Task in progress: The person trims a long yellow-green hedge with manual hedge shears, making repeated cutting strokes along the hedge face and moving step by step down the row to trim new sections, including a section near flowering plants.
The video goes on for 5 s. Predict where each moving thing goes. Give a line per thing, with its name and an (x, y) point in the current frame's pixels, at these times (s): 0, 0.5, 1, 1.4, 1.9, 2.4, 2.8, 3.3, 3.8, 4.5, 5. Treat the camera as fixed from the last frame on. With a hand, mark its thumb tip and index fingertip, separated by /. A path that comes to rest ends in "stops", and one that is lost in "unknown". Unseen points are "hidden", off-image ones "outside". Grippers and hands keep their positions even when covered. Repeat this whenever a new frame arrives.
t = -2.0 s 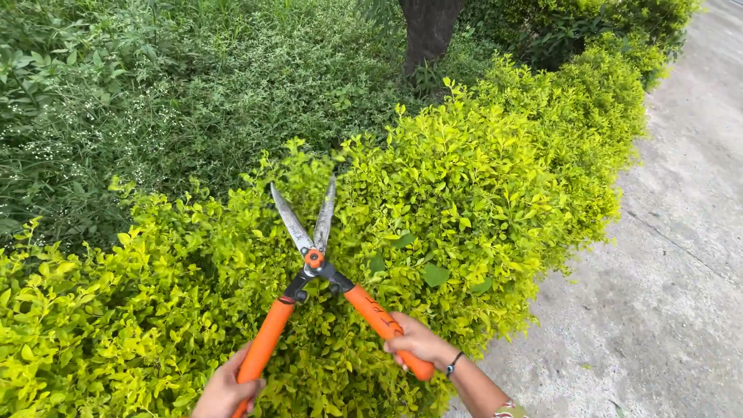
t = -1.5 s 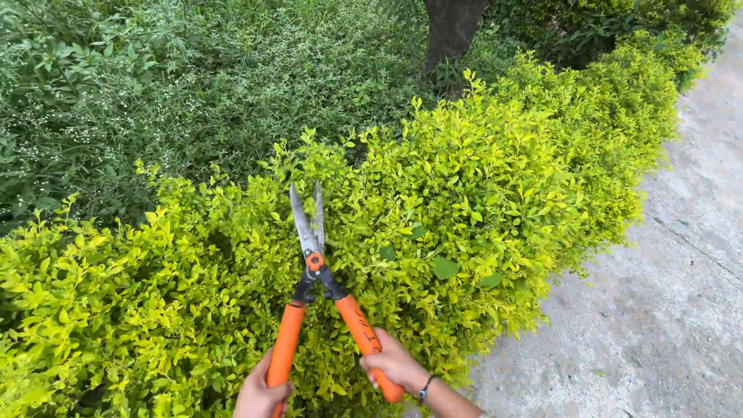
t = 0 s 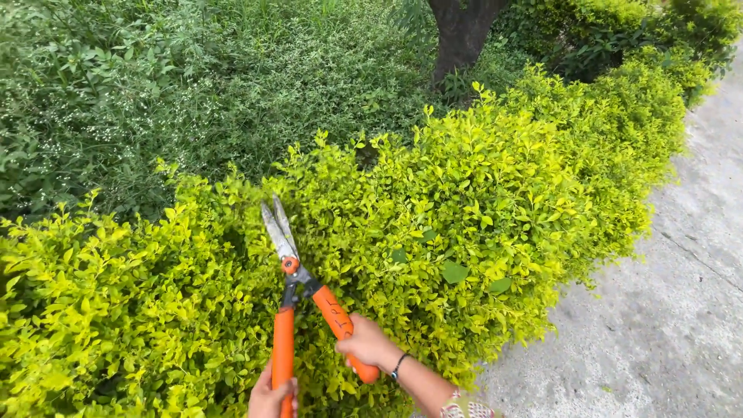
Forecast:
orange-handled hedge shears: (293, 274) (299, 269) (303, 289) (296, 285) (255, 371) (227, 381) (233, 379) (243, 413) (257, 412) outside outside
right hand: (339, 348)/(342, 327) (383, 330)/(374, 315) (347, 380)/(350, 361) (345, 384)/(346, 360) outside outside outside outside outside outside outside

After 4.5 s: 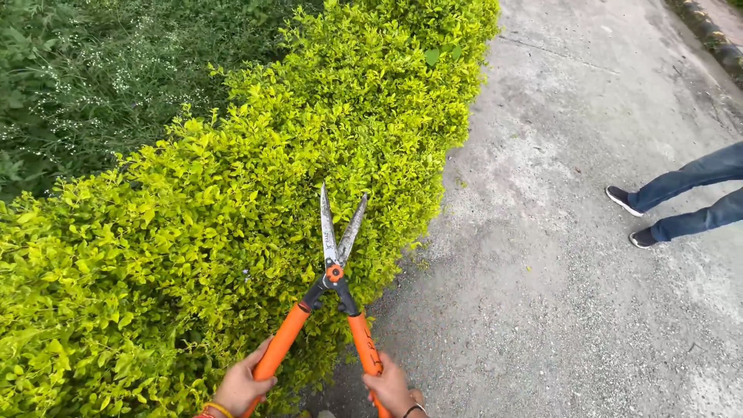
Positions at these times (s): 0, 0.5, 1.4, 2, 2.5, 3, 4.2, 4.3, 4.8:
orange-handled hedge shears: (333, 282) (344, 225) (288, 257) (284, 235) (294, 249) (304, 233) (359, 247) (370, 252) (380, 277)
left hand: (276, 381)/(272, 337) (285, 307)/(284, 269) (253, 358)/(243, 321) (254, 332)/(244, 297) (232, 348)/(231, 305) (248, 325)/(246, 288) (322, 330)/(315, 288) (306, 323)/(305, 284) (327, 350)/(330, 309)
right hand: (363, 375)/(367, 359) (377, 310)/(380, 299) (328, 343)/(332, 332) (329, 309)/(331, 298) (350, 333)/(351, 319) (353, 314)/(353, 303) (355, 337)/(363, 330) (370, 348)/(378, 335) (354, 371)/(362, 360)

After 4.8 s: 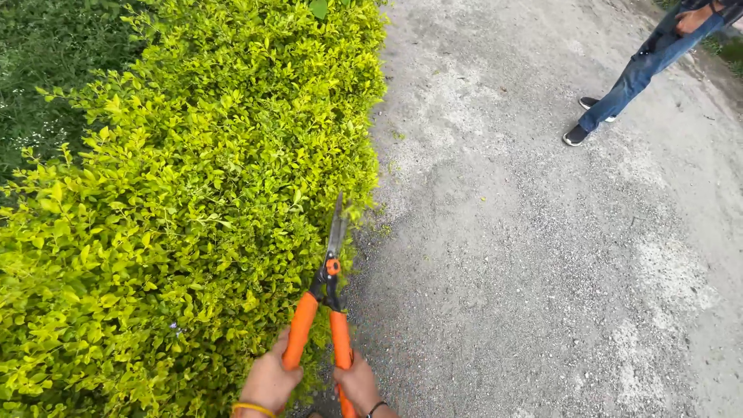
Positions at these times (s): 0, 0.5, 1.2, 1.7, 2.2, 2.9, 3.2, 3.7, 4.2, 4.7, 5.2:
orange-handled hedge shears: (330, 275) (341, 289) (343, 272) (336, 249) (344, 246) (342, 275) (334, 242) (339, 273) (348, 264) (349, 254) (355, 262)
left hand: (297, 373)/(287, 330) (299, 362)/(295, 356) (336, 330)/(333, 332) (335, 300)/(328, 305) (360, 296)/(339, 290) (364, 305)/(347, 307) (350, 307)/(334, 295) (357, 335)/(328, 321) (359, 323)/(351, 310) (355, 291)/(353, 288) (349, 291)/(345, 292)
right hand: (336, 374)/(341, 359) (356, 385)/(358, 370) (345, 367)/(348, 358) (338, 338)/(337, 337) (335, 322)/(326, 330) (331, 358)/(328, 355) (336, 322)/(326, 323) unknown

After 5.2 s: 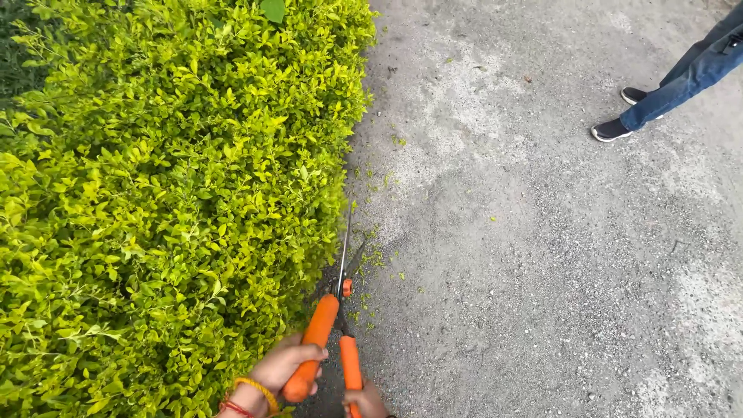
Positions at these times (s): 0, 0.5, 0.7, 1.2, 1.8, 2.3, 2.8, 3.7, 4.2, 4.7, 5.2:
orange-handled hedge shears: (342, 294) (317, 266) (332, 276) (361, 290) (349, 273) (344, 249) (350, 313) (335, 298) (330, 290) (326, 270) (339, 222)
left hand: (323, 352)/(322, 346) (314, 346)/(316, 341) (331, 356)/(325, 345) (344, 367)/(342, 357) (364, 321)/(352, 323) (357, 312)/(347, 309) (365, 354)/(359, 359) (347, 369)/(339, 359) (344, 353)/(338, 337) (332, 346)/(336, 323) (348, 309)/(344, 298)
right hand: (341, 395)/(344, 390) (316, 365)/(318, 360) (334, 372)/(334, 363) (352, 374)/(359, 370) (333, 354)/(336, 365) (344, 322)/(334, 331) (337, 371)/(333, 370) (335, 367)/(327, 366) unknown

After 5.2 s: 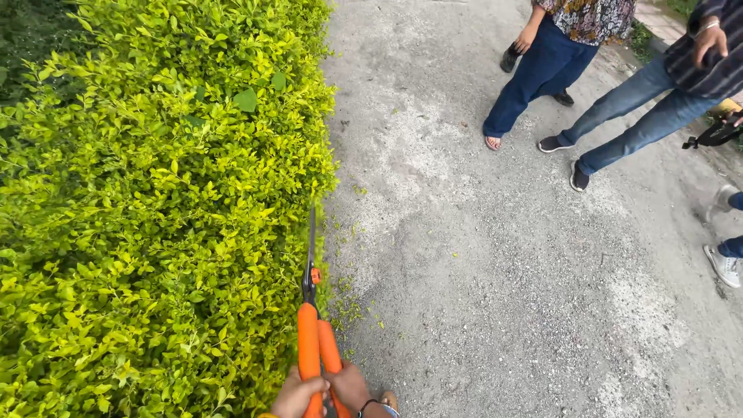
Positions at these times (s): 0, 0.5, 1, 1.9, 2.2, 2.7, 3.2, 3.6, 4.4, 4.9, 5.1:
orange-handled hedge shears: (310, 288) (307, 280) (315, 291) (321, 249) (321, 247) (315, 212) (333, 224) (334, 219) (339, 228) (320, 225) (314, 230)
left hand: (328, 380)/(322, 368) (325, 329)/(323, 334) (306, 322)/(305, 332) (347, 300)/(344, 301) (328, 276)/(330, 278) (322, 242)/(317, 240) (354, 238)/(350, 250) (355, 252)/(339, 253) (341, 231)/(339, 241) (306, 284)/(307, 285) (293, 318)/(284, 311)
right hand: (325, 375)/(328, 368) (325, 363)/(327, 364) (343, 380)/(343, 367) (332, 335)/(333, 341) (334, 333)/(337, 328) (330, 292)/(329, 293) (335, 303)/(335, 302) (332, 281)/(331, 284) (352, 312)/(353, 308) unknown

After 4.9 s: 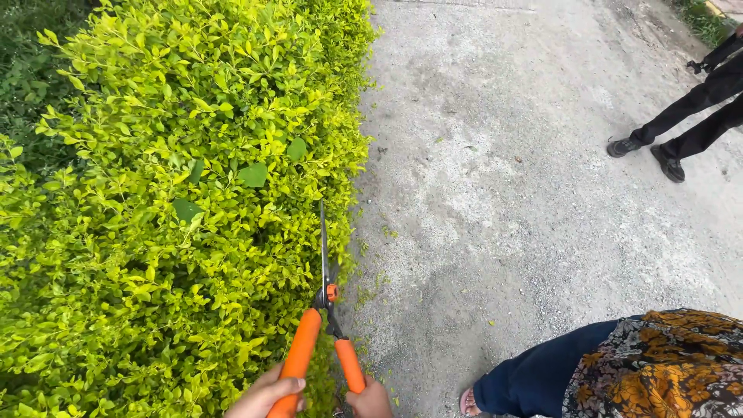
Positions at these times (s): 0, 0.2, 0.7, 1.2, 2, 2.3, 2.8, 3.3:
orange-handled hedge shears: (326, 300) (322, 288) (329, 282) (320, 279) (287, 255) (303, 253) (264, 293) (235, 333)
left hand: (300, 383)/(303, 372) (285, 404)/(279, 386) (285, 393)/(282, 376) (274, 391)/(270, 374) (279, 368)/(268, 355) (290, 369)/(280, 349) outside/(231, 403) outside

